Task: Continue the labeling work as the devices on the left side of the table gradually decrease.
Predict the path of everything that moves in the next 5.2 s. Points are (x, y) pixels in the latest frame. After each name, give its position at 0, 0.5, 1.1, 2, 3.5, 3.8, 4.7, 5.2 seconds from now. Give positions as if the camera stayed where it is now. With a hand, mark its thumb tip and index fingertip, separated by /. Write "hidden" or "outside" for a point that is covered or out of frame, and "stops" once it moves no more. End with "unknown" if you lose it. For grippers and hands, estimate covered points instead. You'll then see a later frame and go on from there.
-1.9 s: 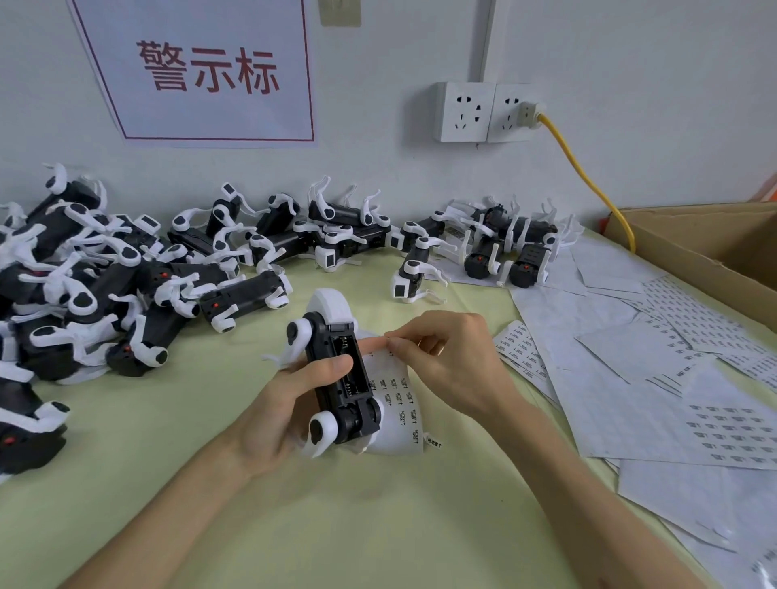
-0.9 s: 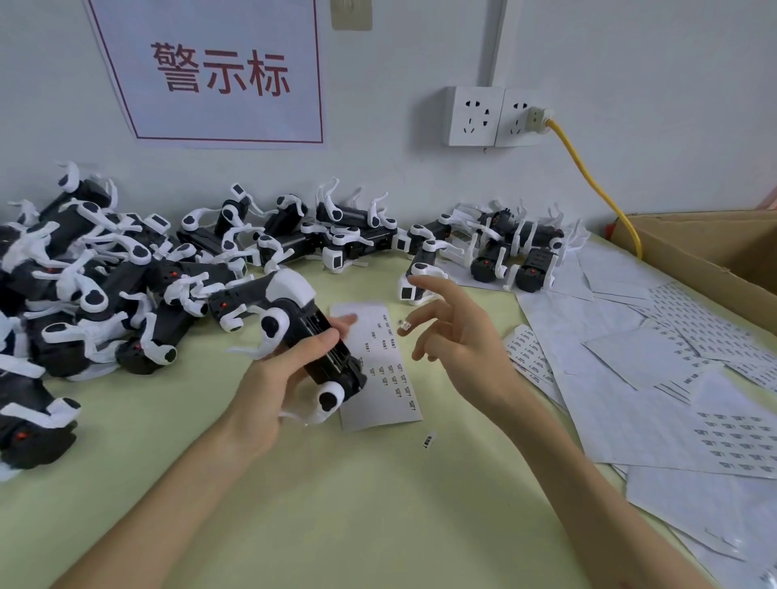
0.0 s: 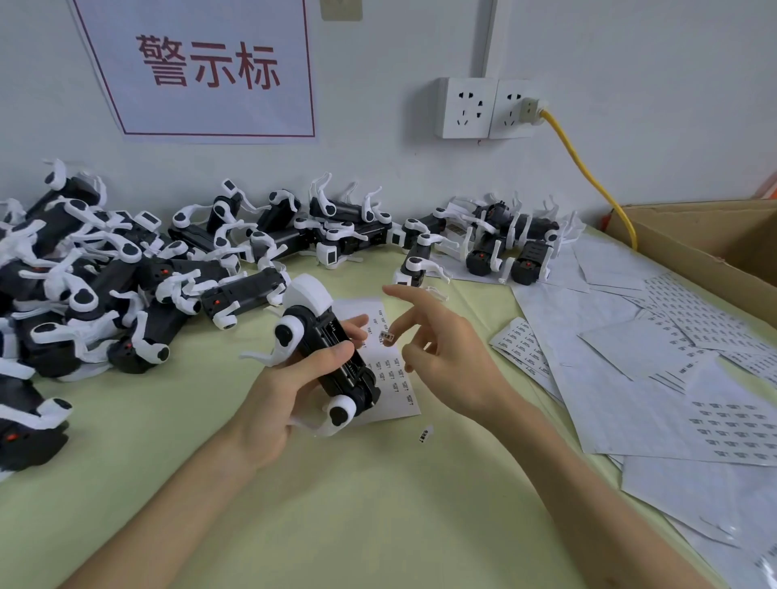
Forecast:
black and white robot dog toy: (328, 355) (328, 357) (332, 356) (352, 365) (351, 361) (336, 347) (356, 356) (357, 358)
small printed label: (387, 336) (385, 329) (382, 319) (395, 323) hidden (409, 292) (376, 323) (377, 324)
left hand: (349, 346)/(365, 339) (348, 349)/(363, 344) (354, 356)/(366, 339) (374, 365)/(384, 343) (342, 327)/(385, 343) (323, 317)/(366, 321) (361, 336)/(387, 321) (364, 340)/(384, 320)
right hand: (413, 350)/(384, 289) (385, 343)/(381, 295) (385, 325)/(370, 335) (394, 328)/(388, 336) (390, 309)/(394, 284) (415, 303)/(413, 292) (380, 320)/(379, 334) (379, 323)/(381, 336)

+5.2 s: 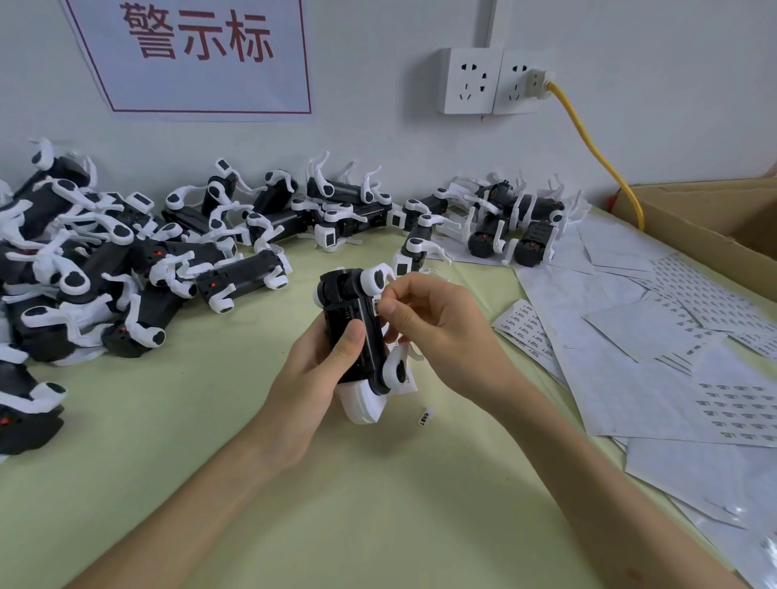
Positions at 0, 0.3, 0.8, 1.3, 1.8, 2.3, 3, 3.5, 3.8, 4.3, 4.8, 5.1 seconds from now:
black and white robot dog toy: (356, 340) (356, 340) (356, 340) (356, 341) (340, 346) (348, 349) (356, 366) (357, 365) (357, 367) (360, 366) (354, 378) (359, 371)
small printed label: (376, 305) (377, 305) (376, 305) (375, 308) (353, 313) (360, 318) hidden hidden hidden hidden hidden (363, 338)
left hand: (363, 321)/(384, 301) (363, 322)/(381, 300) (364, 323)/(383, 301) (363, 323)/(384, 303) (334, 310)/(378, 327) (351, 309)/(391, 330) (363, 330)/(388, 365) (370, 318)/(395, 363) (364, 322)/(398, 357) (360, 321)/(399, 358) (363, 337)/(386, 376) (359, 342)/(384, 368)
right hand: (378, 303)/(381, 317) (377, 303)/(382, 317) (378, 304)/(383, 317) (378, 306)/(384, 320) (385, 302)/(429, 330) (393, 288)/(398, 305) (390, 301)/(406, 322) (388, 303)/(400, 322) (386, 303)/(400, 320) (392, 301)/(401, 320) (385, 312)/(392, 324) (387, 305)/(397, 320)

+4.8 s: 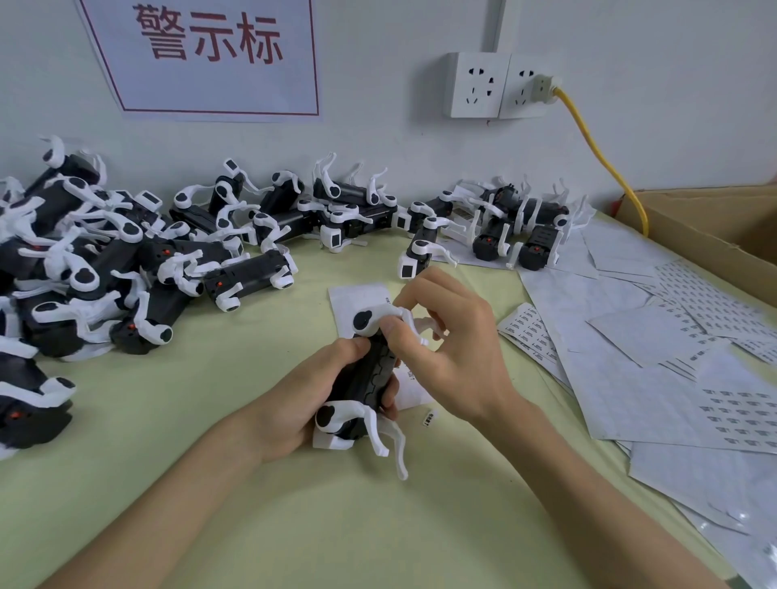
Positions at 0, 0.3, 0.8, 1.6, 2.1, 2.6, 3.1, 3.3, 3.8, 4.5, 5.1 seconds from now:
black and white robot dog toy: (361, 378) (364, 371) (366, 368) (364, 343) (343, 313) (435, 253) hidden hidden hidden hidden hidden
black and white robot dog toy: (246, 274) (246, 274) (246, 274) (246, 274) (246, 274) (246, 274) (246, 274) (246, 274) (248, 275) (366, 301) (419, 287)
small printed label: hidden (368, 338) (371, 330) (378, 313) (372, 302) hidden hidden hidden hidden hidden hidden
left hand: (369, 337)/(392, 376) (365, 342)/(388, 368) (375, 336)/(396, 375) (375, 334)/(393, 346) (288, 285)/(353, 312) (269, 274)/(337, 298) (313, 291)/(355, 324) (329, 317)/(341, 317) (262, 315)/(260, 305) (312, 294)/(329, 302) (350, 334)/(363, 324)
right hand: (392, 313)/(399, 324) (394, 306)/(403, 321) (397, 300)/(403, 321) (415, 294)/(398, 288) (406, 293)/(393, 293) (486, 244)/(452, 261) (633, 247)/(598, 228) (513, 259)/(490, 252) (401, 342)/(384, 350) (379, 317)/(382, 289) (426, 272)/(418, 289)

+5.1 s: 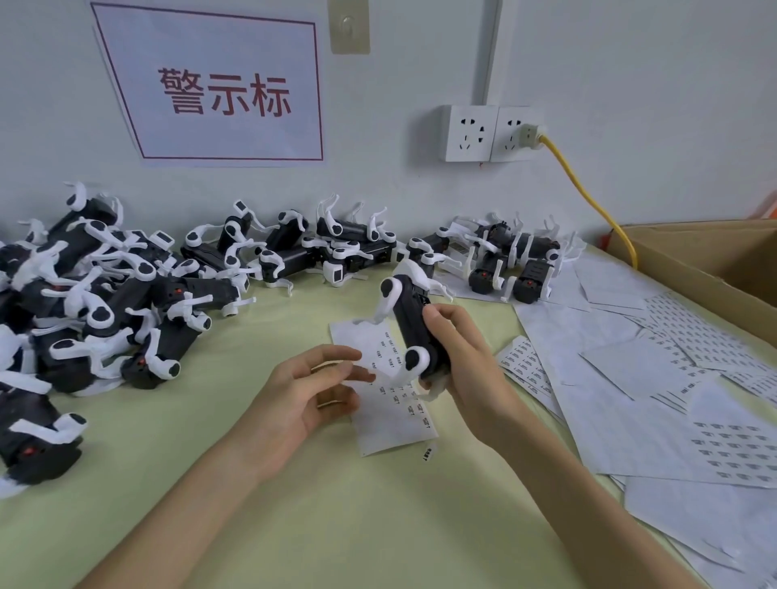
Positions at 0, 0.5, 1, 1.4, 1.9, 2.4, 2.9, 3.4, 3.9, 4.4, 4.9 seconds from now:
black and white robot dog toy: (416, 325) (385, 379) (399, 401) (373, 381) (387, 384) (402, 313) (344, 329) (292, 318) (282, 320) (293, 342) (306, 349)
left hand: (351, 370)/(363, 359) (354, 345)/(373, 355) (365, 362)/(384, 377) (334, 332)/(358, 371) (351, 339)/(364, 388) (347, 337)/(365, 337) (341, 331)/(380, 335) (280, 311)/(324, 316) (277, 306)/(322, 319) (319, 345)/(339, 333) (340, 365)/(360, 346)
right hand: (423, 310)/(415, 325) (388, 351)/(381, 369) (376, 359)/(379, 392) (380, 370)/(395, 377) (389, 346)/(394, 379) (413, 323)/(416, 316) (398, 352)/(379, 338) (384, 407)/(387, 346) (401, 386)/(390, 327) (401, 384)/(383, 326) (391, 360)/(386, 339)

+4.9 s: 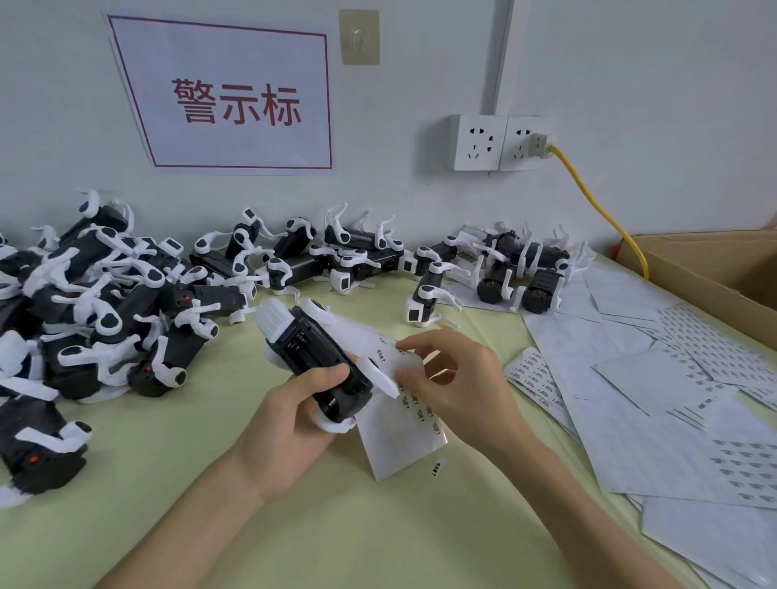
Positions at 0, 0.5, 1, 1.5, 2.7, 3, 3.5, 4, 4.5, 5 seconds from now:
black and white robot dog toy: (316, 361) (338, 376) (350, 386) (303, 352) (334, 373) (357, 392) (330, 355) (379, 307) (369, 408) (347, 384)
white sticker sheet: (388, 396) (395, 405) (402, 393) (383, 347) stops
small printed label: hidden hidden (415, 352) (420, 346) (403, 347) (413, 351) hidden hidden hidden (388, 365)
left hand: (350, 377)/(369, 356) (373, 407)/(384, 393) (379, 428)/(385, 409) (341, 371)/(347, 336) (364, 411)/(384, 384) (386, 443)/(393, 397) (335, 332)/(370, 345) (369, 381)/(387, 351) (376, 365)/(407, 385) (341, 347)/(378, 359)
right hand: (400, 371)/(395, 349) (404, 363)/(403, 365) (419, 351)/(416, 360) (440, 362)/(420, 316) (405, 359)/(395, 364) (409, 361)/(407, 363) (366, 401)/(386, 324) (423, 337)/(443, 286) (400, 352)/(408, 310) (400, 368)/(395, 375)

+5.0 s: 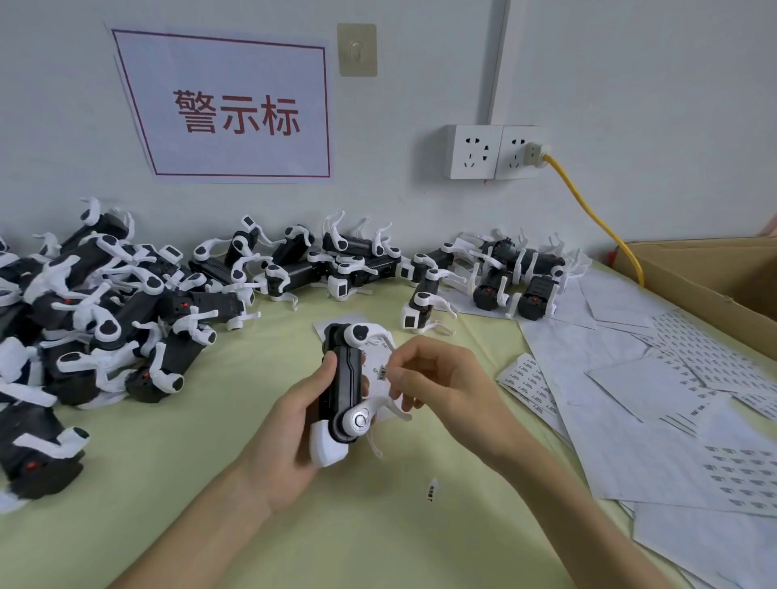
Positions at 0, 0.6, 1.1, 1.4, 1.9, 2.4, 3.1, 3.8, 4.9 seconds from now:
black and white robot dog toy: (341, 391) (362, 402) (366, 407) (367, 408) (356, 413) (357, 437) (368, 425) stops
small printed label: (382, 372) (380, 374) (382, 374) (381, 375) (361, 385) (363, 402) hidden hidden (374, 396)
left hand: (335, 354)/(373, 366) (372, 384)/(383, 370) (379, 383)/(385, 358) (373, 385)/(383, 357) (362, 406)/(387, 385) (360, 421)/(387, 397) (379, 382)/(402, 392) (381, 388)/(404, 395) (375, 423)/(404, 397)
right hand: (393, 375)/(389, 382) (382, 370)/(383, 384) (383, 369)/(385, 381) (383, 370)/(385, 383) (368, 375)/(392, 411) (385, 362)/(391, 391) (400, 355)/(405, 384) (400, 355)/(408, 386) (390, 369)/(385, 381)

